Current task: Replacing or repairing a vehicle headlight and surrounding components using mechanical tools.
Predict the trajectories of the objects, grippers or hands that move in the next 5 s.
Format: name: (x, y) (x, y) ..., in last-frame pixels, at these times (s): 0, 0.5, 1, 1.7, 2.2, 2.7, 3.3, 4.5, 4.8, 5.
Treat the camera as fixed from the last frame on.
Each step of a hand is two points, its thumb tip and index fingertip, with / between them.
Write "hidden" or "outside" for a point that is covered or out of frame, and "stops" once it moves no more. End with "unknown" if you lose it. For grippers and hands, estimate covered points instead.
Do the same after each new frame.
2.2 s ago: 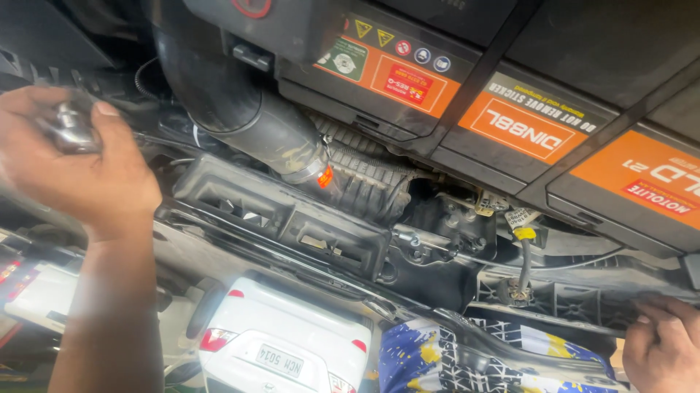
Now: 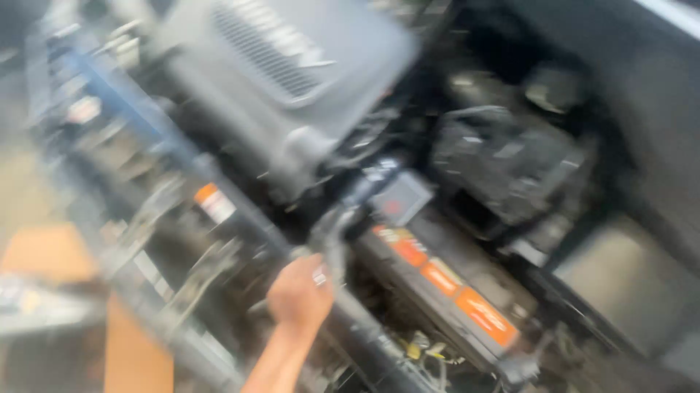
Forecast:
chrome ratchet wrench with dark handle: (312, 282) outside outside outside outside outside (330, 258) (336, 254) stops
red-handled forked clip remover: hidden hidden outside outside outside outside (488, 358) (439, 359) stops
left hand: (321, 269)/(318, 261) (308, 267)/(314, 263) outside outside outside outside (335, 249)/(333, 245) (339, 260)/(338, 253) stops

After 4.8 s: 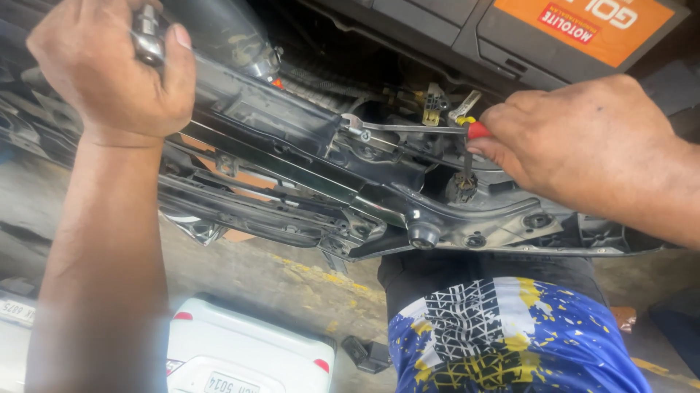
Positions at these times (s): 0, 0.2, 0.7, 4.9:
red-handled forked clip remover: (440, 130) (439, 129) (446, 137) (429, 85)
right hand: (480, 151)/(521, 141) (476, 151)/(515, 137) (478, 163)/(497, 145) (490, 135)/(452, 85)

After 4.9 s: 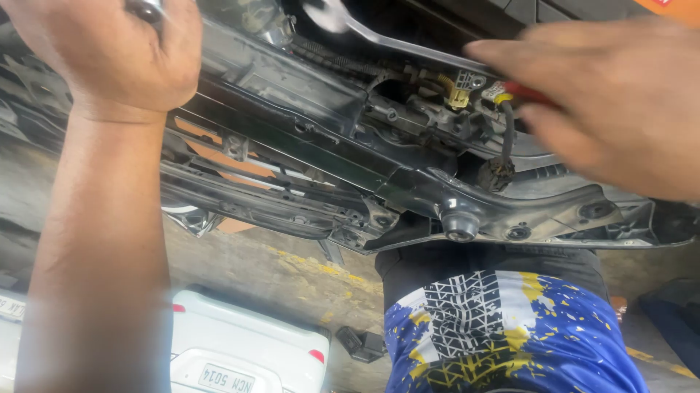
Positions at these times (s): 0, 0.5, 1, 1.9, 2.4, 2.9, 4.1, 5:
chrome ratchet wrench with dark handle: hidden (142, 8) (145, 10) (141, 4) outside (151, 15) (327, 29) (311, 16)
red-handled forked clip remover: (459, 62) (454, 107) (462, 111) (470, 109) (375, 73) (371, 42) (399, 38) (390, 46)
right hand: (530, 117)/(489, 61) (573, 149)/(500, 84) (542, 140)/(503, 97) (523, 131)/(501, 105) (405, 132)/(413, 86) (380, 99)/(402, 89) (408, 118)/(408, 84) (414, 104)/(420, 81)

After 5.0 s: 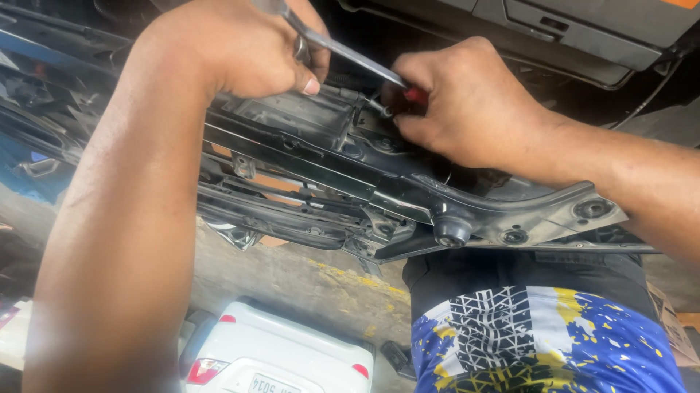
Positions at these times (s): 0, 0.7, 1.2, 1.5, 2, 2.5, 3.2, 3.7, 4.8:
chrome ratchet wrench with dark handle: (301, 50) (320, 38) (45, 129) (62, 164) (32, 91) (16, 123) (56, 136) (31, 77) (179, 241)
red-handled forked clip remover: (374, 68) (380, 101) (411, 37) (421, 37) (452, 14) (459, 9) outside outside outside
left hand: (313, 85)/(315, 77) (320, 86)/(329, 78) outside (101, 157)/(30, 138) (74, 95)/outside (53, 119)/(26, 102) (64, 132)/(45, 119) (46, 81)/(41, 67) (159, 244)/(175, 229)
right hand: (404, 119)/(407, 97) (405, 127)/(392, 113) (415, 105)/(405, 95) (426, 107)/(414, 93) (454, 90)/(442, 82) (466, 86)/(452, 75) (526, 20)/outside (507, 49)/(495, 17) (513, 26)/outside

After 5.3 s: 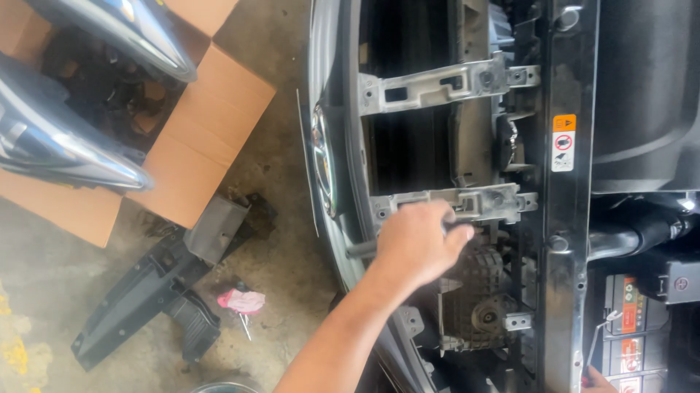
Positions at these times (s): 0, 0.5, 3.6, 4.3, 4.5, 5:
chrome ratchet wrench with dark handle: (421, 231) (478, 146) (468, 161) (488, 167) (499, 168) (513, 174)
red-handled forked clip remover: (593, 349) (579, 352) hidden (488, 360) (473, 366) (473, 381)
left hand: (472, 231)/(451, 219) (530, 140)/(504, 138) (521, 176)/(514, 182) (526, 176)/(512, 164) (528, 174)/(518, 156) (525, 177)/(516, 156)
right hand: (603, 372)/(601, 357) (569, 350)/(566, 336) (505, 263)/(500, 252) (472, 384)/(473, 374) (459, 390)/(460, 378) outside

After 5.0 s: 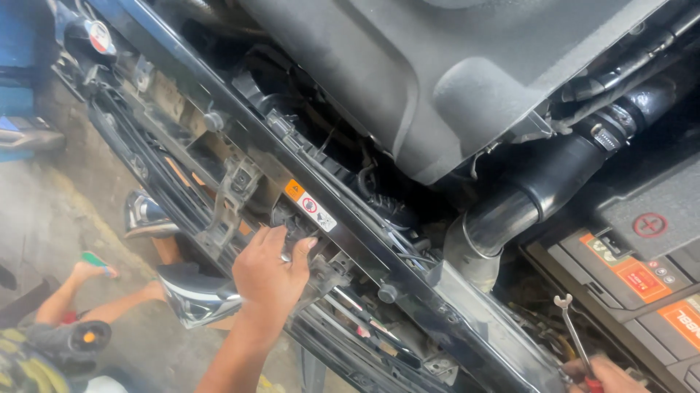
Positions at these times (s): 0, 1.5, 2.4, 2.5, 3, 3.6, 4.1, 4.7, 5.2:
chrome ratchet wrench with dark handle: (282, 258) outside outside outside (398, 304) (456, 278) (450, 271) (442, 263) (437, 260)
red-handled forked clip remover: (579, 349) (628, 293) (592, 308) (587, 310) (549, 329) (563, 335) (576, 338) (583, 353) (582, 364)
left hand: (312, 237)/(287, 230) outside outside outside (462, 288)/(448, 285) (472, 260)/(462, 264) (465, 252)/(455, 254) (454, 246)/(450, 247) (450, 244)/(444, 248)
right hand: (571, 385)/(572, 369) (629, 347)/(620, 328) (590, 350)/(582, 336) (587, 349)/(578, 337) (561, 374)/(562, 359) (573, 380)/(566, 363) (585, 387)/(566, 357) outside/(591, 376) outside/(601, 384)

